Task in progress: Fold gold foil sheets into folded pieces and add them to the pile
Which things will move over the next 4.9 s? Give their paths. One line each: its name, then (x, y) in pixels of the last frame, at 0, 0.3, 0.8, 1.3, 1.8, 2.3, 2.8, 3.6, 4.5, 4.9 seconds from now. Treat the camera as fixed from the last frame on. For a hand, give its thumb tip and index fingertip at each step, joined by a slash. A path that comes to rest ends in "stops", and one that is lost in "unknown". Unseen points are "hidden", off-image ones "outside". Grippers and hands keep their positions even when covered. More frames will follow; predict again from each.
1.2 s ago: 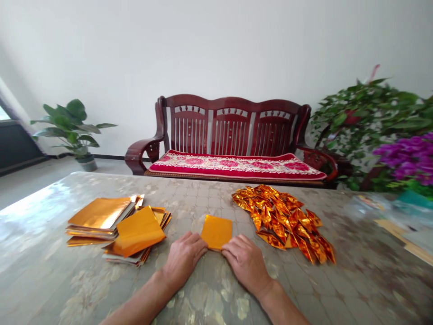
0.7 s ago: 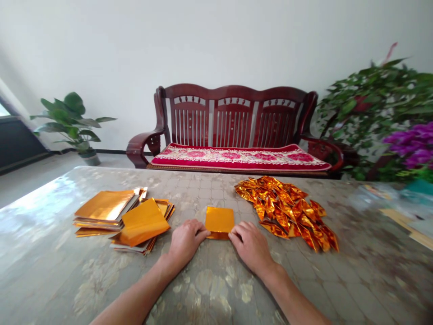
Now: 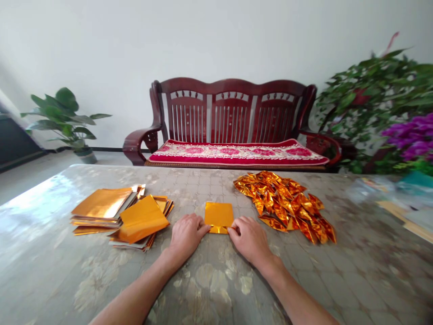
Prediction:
left hand: (208, 225)/(201, 232) (208, 225)/(201, 231) (208, 226)/(201, 231) (208, 226)/(201, 231) (210, 229)/(216, 225) (210, 244)/(219, 234) (206, 237)/(209, 236) (213, 225)/(216, 227) (202, 230)/(220, 221) (218, 232)/(221, 226)
right hand: (232, 227)/(235, 232) (232, 227)/(235, 232) (232, 226)/(235, 232) (232, 226)/(235, 231) (232, 226)/(233, 223) (228, 237)/(222, 235) (237, 232)/(235, 235) (235, 229)/(232, 218) (240, 230)/(227, 223) (236, 229)/(229, 227)

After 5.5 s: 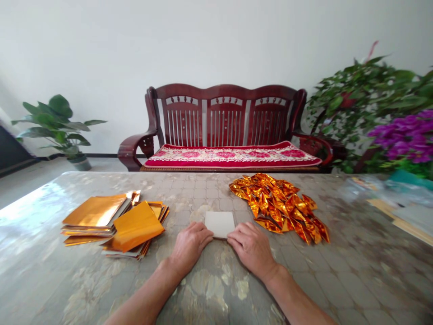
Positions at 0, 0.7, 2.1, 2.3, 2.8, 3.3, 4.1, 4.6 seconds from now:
left hand: (211, 235)/(213, 239) (208, 230)/(205, 236) (215, 236)/(219, 236) (214, 244)/(219, 238) (203, 249)/(209, 232) (207, 230)/(202, 228) (207, 233)/(204, 222) (208, 233)/(208, 229)
right hand: (229, 237)/(229, 241) (231, 229)/(233, 235) (231, 229)/(234, 226) (226, 235)/(224, 236) (236, 241)/(229, 236) (238, 239)/(232, 241) (234, 232)/(235, 225) (235, 232)/(237, 223)

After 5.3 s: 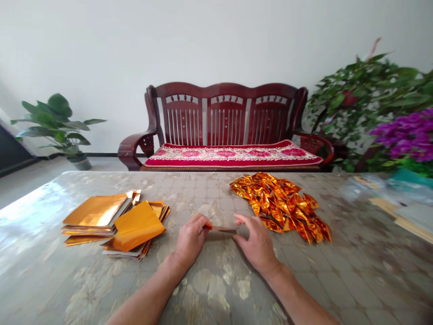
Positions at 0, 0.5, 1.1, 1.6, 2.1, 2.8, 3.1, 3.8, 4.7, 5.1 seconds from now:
gold foil sheet: (223, 229) (221, 235) (228, 220) (227, 224) (226, 227) (222, 239) (223, 241) (224, 238) (224, 231) (225, 232)
left hand: (204, 227)/(210, 231) (209, 232)/(215, 232) (210, 233)/(214, 223) (217, 232)/(220, 225) (212, 239)/(222, 235) (204, 237)/(218, 233) (207, 238)/(220, 229) (214, 240)/(220, 236) (210, 233)/(212, 235) (213, 228)/(213, 233)
right hand: (240, 232)/(236, 216) (237, 232)/(231, 235) (234, 231)/(237, 223) (225, 240)/(227, 224) (245, 232)/(240, 213) (235, 237)/(225, 232) (234, 237)/(224, 232) (235, 236)/(227, 236) (237, 231)/(235, 231) (238, 230)/(236, 233)

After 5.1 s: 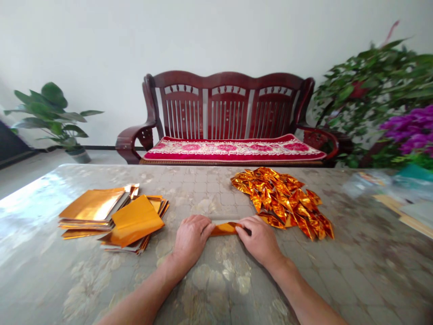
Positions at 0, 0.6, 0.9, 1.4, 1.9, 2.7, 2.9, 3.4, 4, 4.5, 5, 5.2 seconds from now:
left hand: (213, 224)/(213, 229) (212, 228)/(210, 233) (212, 226)/(209, 230) (211, 223)/(212, 223) (210, 222)/(211, 218) (210, 220)/(208, 224) (209, 219)/(208, 224) (210, 220)/(207, 225) (210, 220)/(207, 225) (214, 223)/(218, 226) (218, 233)/(227, 224) (220, 237)/(228, 225)
right hand: (238, 225)/(237, 229) (239, 222)/(239, 229) (240, 223)/(240, 229) (242, 225)/(240, 229) (240, 221)/(239, 226) (241, 222)/(241, 226) (240, 222)/(243, 227) (243, 222)/(244, 228) (244, 225)/(245, 230) (243, 225)/(245, 228) (243, 225)/(244, 228) (243, 226)/(244, 223)

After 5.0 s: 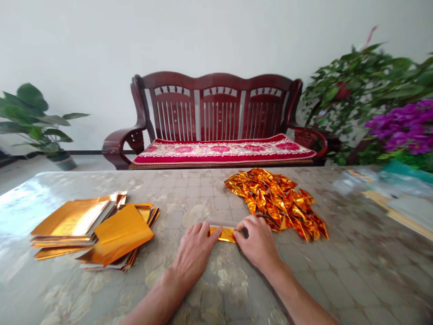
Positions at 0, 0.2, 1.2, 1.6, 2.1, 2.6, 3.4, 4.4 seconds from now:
gold foil sheet: (223, 233) (222, 233) (222, 234) (219, 227) (219, 230) (221, 234) (218, 226) (214, 230)
left hand: (212, 241)/(221, 230) (215, 245)/(223, 231) (228, 279)/(229, 240) (230, 273)/(229, 237) (218, 281)/(222, 239) (212, 279)/(215, 242) (205, 239)/(213, 236) (203, 228)/(204, 232)
right hand: (238, 230)/(239, 233) (238, 231)/(239, 228) (234, 231)/(230, 236) (219, 258)/(215, 231) (219, 263)/(216, 232) (240, 253)/(233, 237) (227, 232)/(226, 240) (216, 234)/(219, 238)

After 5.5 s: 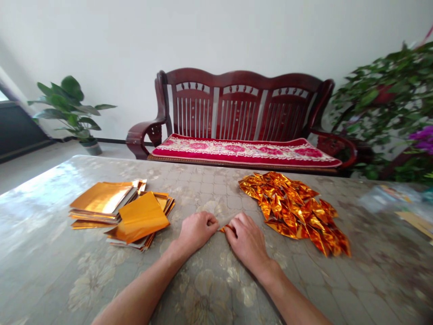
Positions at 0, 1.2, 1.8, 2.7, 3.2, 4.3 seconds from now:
left hand: (216, 224)/(215, 228) (218, 227)/(215, 227) (204, 227)/(214, 228) (212, 246)/(219, 238) stops

